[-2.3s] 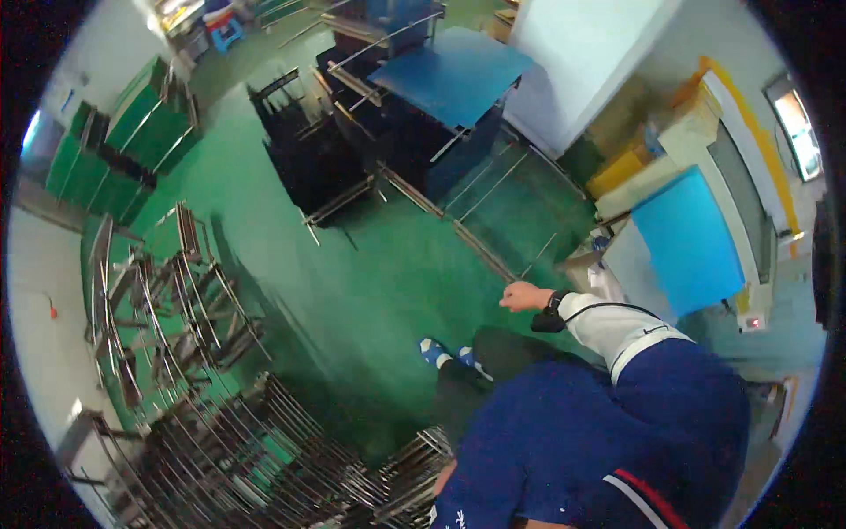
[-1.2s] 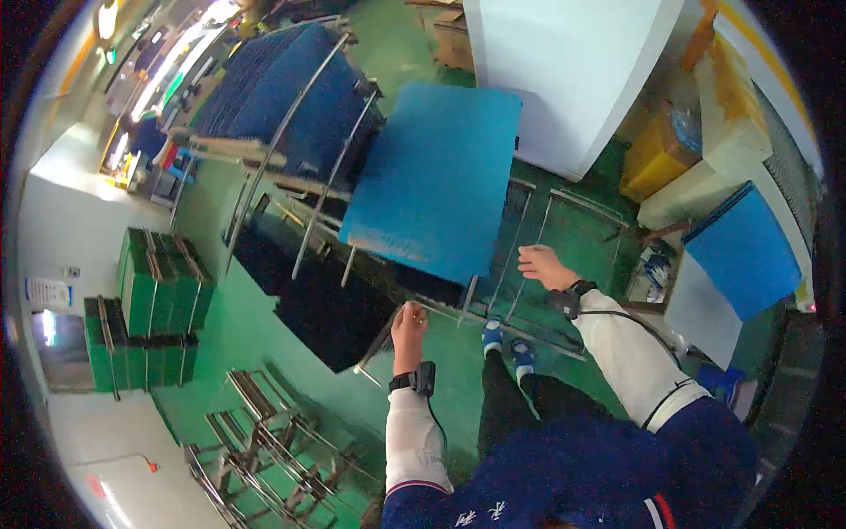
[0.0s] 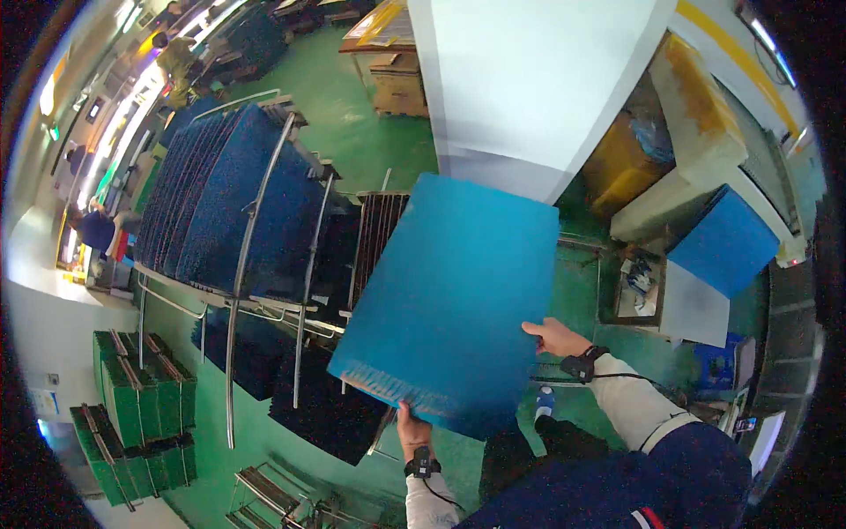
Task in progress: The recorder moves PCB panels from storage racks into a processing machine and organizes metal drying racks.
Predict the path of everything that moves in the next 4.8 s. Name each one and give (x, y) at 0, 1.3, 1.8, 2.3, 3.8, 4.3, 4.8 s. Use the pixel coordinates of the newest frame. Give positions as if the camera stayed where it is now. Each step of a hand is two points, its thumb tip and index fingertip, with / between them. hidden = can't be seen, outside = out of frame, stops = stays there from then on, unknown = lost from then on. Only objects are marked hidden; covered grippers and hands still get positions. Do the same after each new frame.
blue PCB panel: (449, 304) (609, 413) (671, 366) (713, 371) (807, 269) (766, 172) (764, 150)
blue PCB panel: hidden hidden (583, 436) (639, 396) (708, 315) (704, 298) (718, 305)
left hand: (400, 405)/(410, 392) (516, 454)/(519, 448) (599, 382)/(595, 366) (674, 343)/(669, 329) (711, 331)/(700, 325) (703, 424)/(672, 417) (714, 458)/(703, 454)
right hand: (527, 338)/(525, 331) (654, 407)/(649, 417) (686, 394)/(678, 403) (703, 411)/(697, 417) (795, 301)/(792, 302) (756, 186)/(754, 187) (749, 168)/(748, 171)

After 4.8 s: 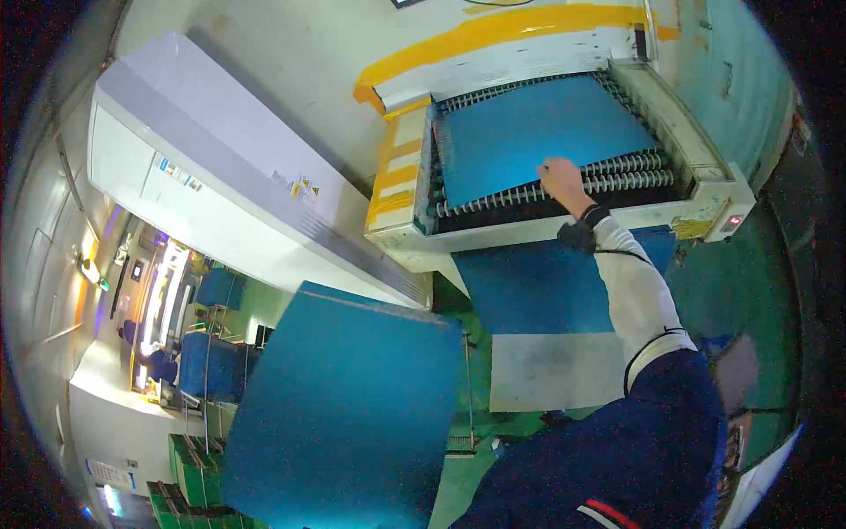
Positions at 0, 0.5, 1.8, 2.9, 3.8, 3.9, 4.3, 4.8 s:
blue PCB panel: (535, 132) (532, 121) (517, 113) (517, 113) hidden hidden hidden hidden
blue PCB panel: (346, 410) (338, 390) (565, 244) (544, 216) (535, 218) (512, 216) (512, 216) hidden
left hand: (316, 520)/(327, 517) (308, 523)/(316, 514) (417, 322)/(436, 318) (441, 450)/(446, 445) (417, 475)/(422, 472) (408, 482)/(413, 478) (394, 497)/(399, 495) (396, 444)/(398, 447)
right hand: (534, 177)/(542, 177) (513, 168)/(516, 150) (638, 300)/(636, 289) (632, 245)/(632, 246) (612, 247)/(600, 247) (591, 267)/(579, 266) (482, 367)/(481, 371) (471, 407)/(478, 410)

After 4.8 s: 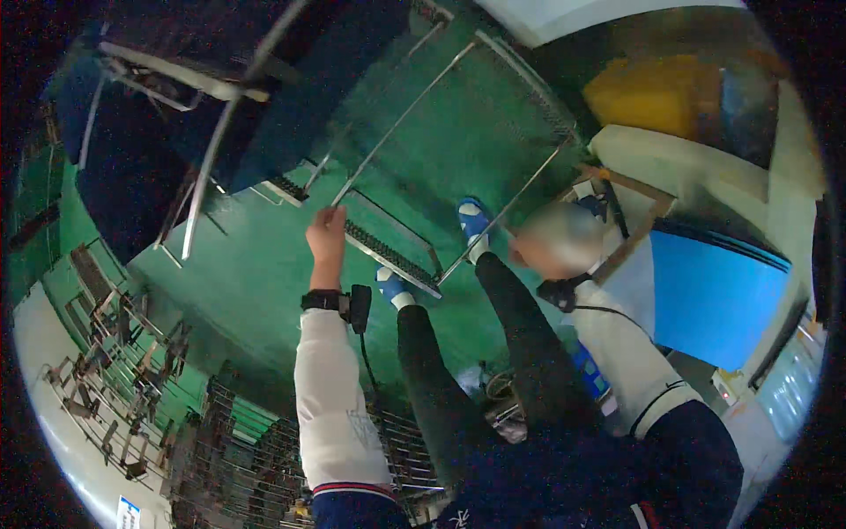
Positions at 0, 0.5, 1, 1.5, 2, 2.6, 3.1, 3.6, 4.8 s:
empty metal drying rack: (456, 165) (446, 177) (449, 175) (451, 172) (463, 172) (406, 255) (318, 354) (363, 512) (391, 485)
left hand: (341, 209)/(336, 212) (360, 181)/(350, 189) (346, 173)/(343, 188) (350, 229)/(352, 238) (387, 259)/(382, 261) (340, 389)/(339, 393) (340, 476)/(345, 478) outside (440, 516)/(444, 516)
right hand: (510, 241)/(510, 251) (465, 266)/(465, 276) (465, 271)/(473, 279) (488, 238)/(492, 235) (549, 105)/(559, 105) (485, 169)/(506, 165) (255, 295)/(263, 282) (281, 514)/(278, 507) (337, 506)/(334, 500)

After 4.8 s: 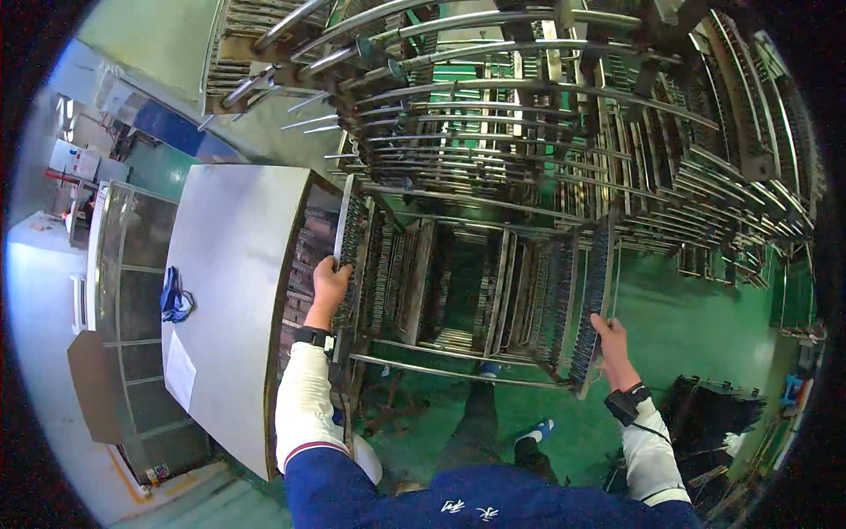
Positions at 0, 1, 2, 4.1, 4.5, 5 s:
left hand: (348, 267)/(339, 270) (355, 240)/(344, 229) (400, 196)/(394, 196) (343, 280)/(337, 286) (349, 281)/(341, 285) (368, 288)/(360, 294)
right hand: (595, 317)/(596, 322) (576, 320)/(584, 331) (579, 323)/(587, 332) (576, 316)/(587, 327) (565, 310)/(571, 321) (570, 314)/(572, 323)

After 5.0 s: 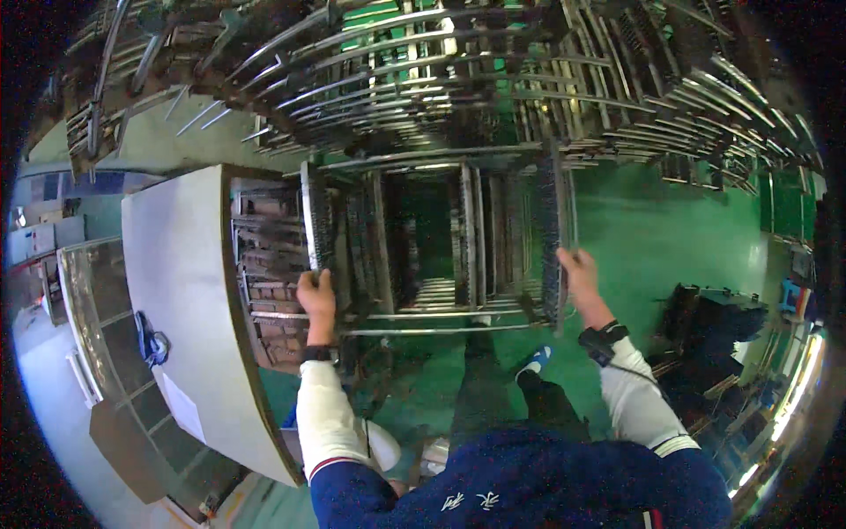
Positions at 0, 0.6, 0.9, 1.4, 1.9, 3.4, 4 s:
empty metal drying rack: (440, 242) (429, 243) (437, 241) (444, 236) (496, 240) hidden hidden
left hand: (326, 269)/(320, 278) (322, 271)/(313, 275) (323, 272)/(314, 273) (317, 270)/(305, 268) (469, 275)/(454, 264) (695, 384)/(693, 379) (697, 426)/(692, 424)
right hand: (558, 251)/(562, 260) (550, 249)/(550, 252) (548, 248)/(550, 255) (546, 251)/(551, 261) (610, 340)/(602, 346) (635, 465)/(628, 466) (674, 468)/(667, 468)

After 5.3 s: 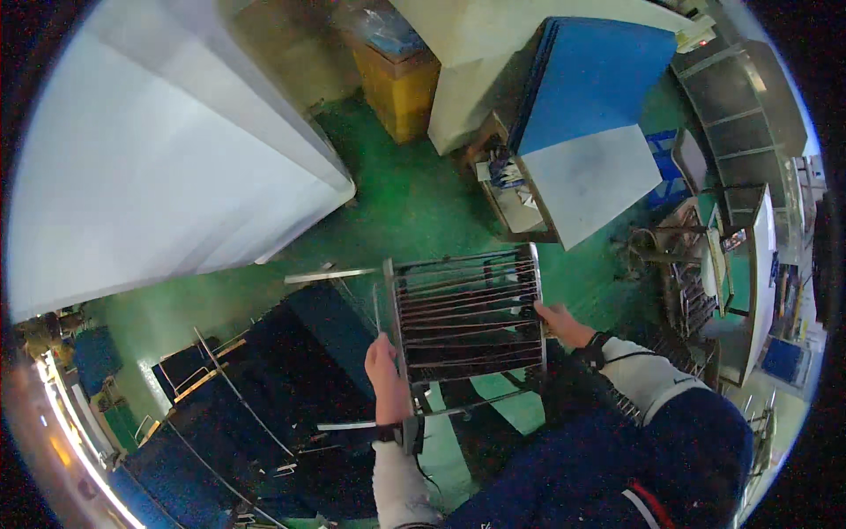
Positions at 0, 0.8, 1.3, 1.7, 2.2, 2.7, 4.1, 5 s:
small metal rack of dark panels: (467, 320) (462, 265) (453, 253) stops
bunch of blue PCB panels: (330, 344) (330, 344) (330, 344) (330, 344) (330, 344) (319, 345) (637, 181) (642, 79)
left hand: (382, 337)/(389, 340) (443, 222)/(431, 214) (420, 324)/(414, 322) (357, 406)/(341, 406) (376, 387)/(364, 391) (371, 392)/(371, 394) (655, 243)/(632, 228) (601, 107)/(605, 89)
right hand: (538, 323)/(538, 314) (492, 314)/(488, 316) (477, 330)/(480, 335) (398, 341)/(401, 334) (342, 372)/(344, 351) (332, 386)/(324, 383) (612, 298)/(599, 293) (625, 279)/(619, 279)

